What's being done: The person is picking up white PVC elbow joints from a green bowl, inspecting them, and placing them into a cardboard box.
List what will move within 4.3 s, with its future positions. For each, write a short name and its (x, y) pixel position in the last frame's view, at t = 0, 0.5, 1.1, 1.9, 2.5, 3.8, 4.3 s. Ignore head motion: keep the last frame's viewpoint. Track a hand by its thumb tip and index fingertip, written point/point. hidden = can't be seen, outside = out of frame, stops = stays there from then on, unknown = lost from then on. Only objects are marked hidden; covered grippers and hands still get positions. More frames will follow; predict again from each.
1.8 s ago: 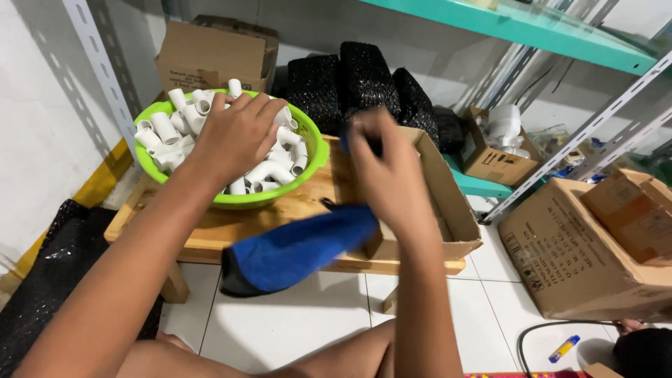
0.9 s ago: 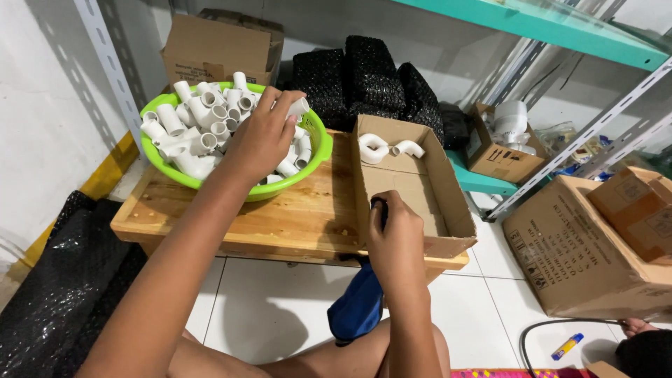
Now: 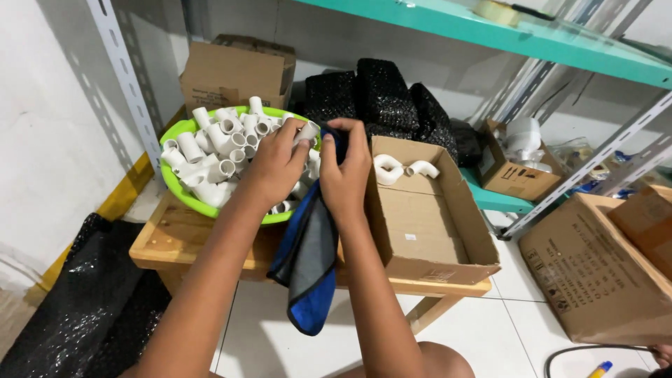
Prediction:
white PVC elbow joint: (307, 132) (305, 130) (298, 132) (308, 130) (301, 132) (292, 118) (295, 122)
left hand: (305, 139)/(307, 131) (300, 140)/(305, 129) (292, 133)/(300, 136) (299, 138)/(311, 122) (304, 149)/(299, 134) (296, 126)/(289, 140) (300, 127)/(292, 142)
right hand: (331, 136)/(331, 126) (322, 149)/(318, 143) (321, 146)/(323, 138) (320, 147)/(317, 142) (328, 142)/(329, 136) (317, 150)/(316, 145) (319, 150)/(317, 144)

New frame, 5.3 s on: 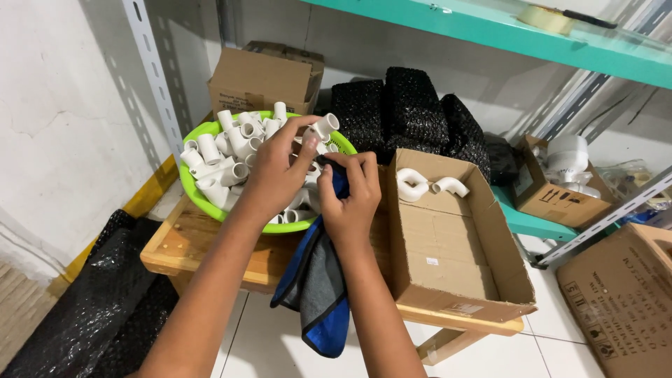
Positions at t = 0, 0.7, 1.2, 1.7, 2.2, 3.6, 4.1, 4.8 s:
white PVC elbow joint: (319, 130) (316, 133) (314, 135) (317, 137) (306, 138) (316, 142) (316, 148) (310, 144)
right hand: (331, 165)/(326, 156) (324, 168)/(321, 161) (324, 169)/(320, 163) (331, 166)/(327, 159) (324, 167)/(322, 161) (317, 166)/(318, 160) (316, 172)/(313, 169) (319, 173)/(314, 170)

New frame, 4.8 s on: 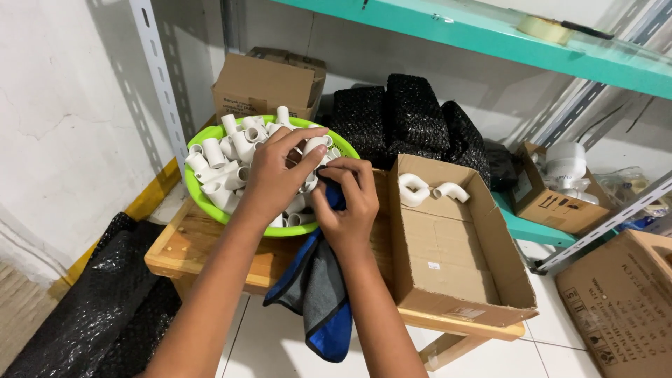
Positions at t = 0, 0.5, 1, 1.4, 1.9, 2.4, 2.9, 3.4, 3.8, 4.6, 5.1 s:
white PVC elbow joint: (316, 148) (319, 156) (322, 152) (323, 150) (325, 146) (326, 152) (323, 157) stops
left hand: (322, 147)/(324, 131) (324, 154)/(335, 138) (321, 150)/(333, 135) (310, 138)/(328, 131) (314, 142)/(323, 130) (315, 141)/(327, 134) (310, 139)/(336, 138) (316, 143)/(339, 140) (316, 143)/(340, 142) (312, 139)/(336, 146) (311, 137)/(331, 149)
right hand: (325, 177)/(321, 173) (333, 168)/(333, 164) (328, 170)/(326, 163) (320, 174)/(316, 171) (317, 173)/(315, 171) (336, 165)/(332, 162) (334, 167)/(331, 163) (333, 166)/(333, 164) (349, 163)/(345, 161) (344, 164)/(345, 160) (342, 168)/(338, 165)

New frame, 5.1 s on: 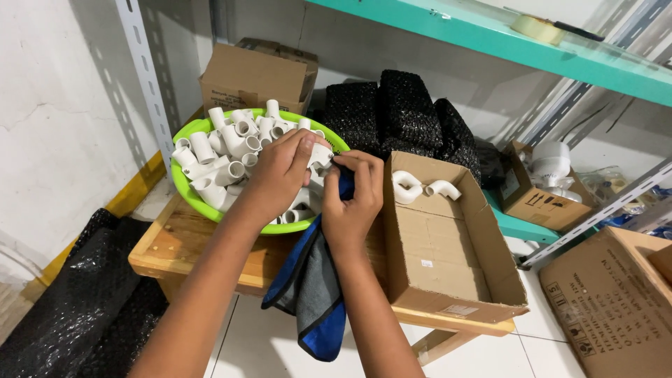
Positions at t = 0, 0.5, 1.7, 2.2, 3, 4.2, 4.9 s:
left hand: (307, 133)/(328, 145) (300, 130)/(322, 142) (316, 150)/(327, 137) (315, 156)/(330, 142) (324, 153)/(329, 143) (316, 163)/(326, 139) (315, 161)/(323, 137)
right hand: (339, 165)/(336, 163) (325, 168)/(323, 164) (334, 163)/(334, 167) stops

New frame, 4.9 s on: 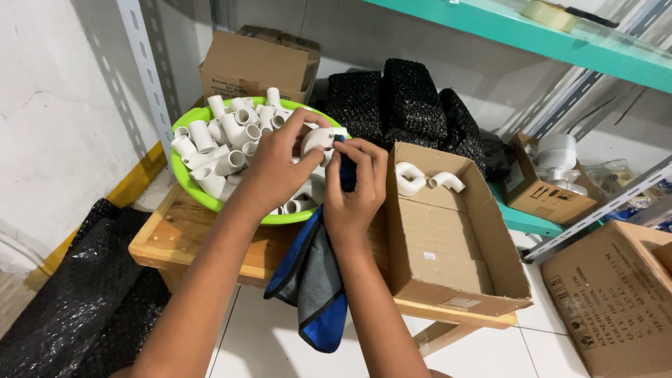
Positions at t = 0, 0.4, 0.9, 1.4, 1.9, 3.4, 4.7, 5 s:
white PVC elbow joint: (318, 140) (319, 147) (318, 145) (318, 139) (321, 145) (317, 123) (308, 116) (309, 115)
left hand: (317, 151)/(326, 127) (315, 135)/(321, 134) (315, 128)/(318, 141) (307, 124)/(319, 130) (309, 132)/(324, 140) (319, 130)/(307, 116) (310, 119)/(306, 106) (310, 119)/(305, 101)
right hand: (340, 149)/(336, 145) (335, 151)/(334, 149) (329, 153)/(326, 145) (329, 152)/(326, 145) (342, 154)/(336, 151) (335, 158)/(325, 151) (327, 153)/(329, 152) (319, 155)/(325, 143)

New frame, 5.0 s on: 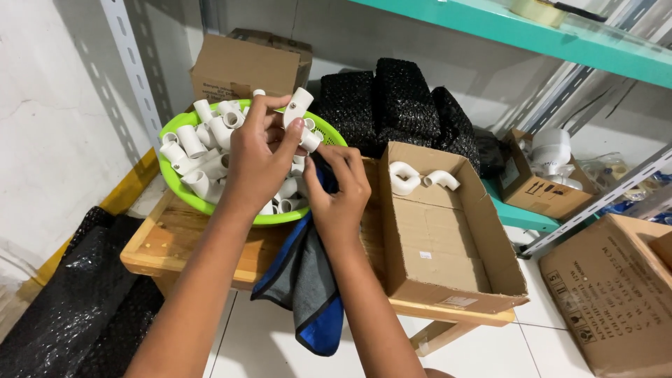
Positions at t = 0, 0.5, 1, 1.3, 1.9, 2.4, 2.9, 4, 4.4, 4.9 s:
white PVC elbow joint: (297, 117) (305, 121) (310, 124) (308, 130) (318, 133) (312, 137) (312, 126) (310, 139) (300, 143) (299, 142)
left hand: (298, 121)/(293, 103) (314, 137)/(303, 103) (306, 134)/(297, 109) (306, 142)/(304, 110) (306, 146)/(324, 123) (300, 144)/(296, 125) (305, 125)/(298, 126) (303, 130)/(317, 122) (288, 120)/(311, 124) (288, 117)/(309, 124)
right hand: (309, 157)/(315, 145) (313, 158)/(320, 157) (323, 151)/(331, 154) (326, 152)/(335, 151) (328, 152)/(334, 150) (321, 153)/(325, 154) (324, 152)/(325, 151) (332, 157)/(322, 149) (309, 167)/(305, 153) (313, 168)/(303, 147)

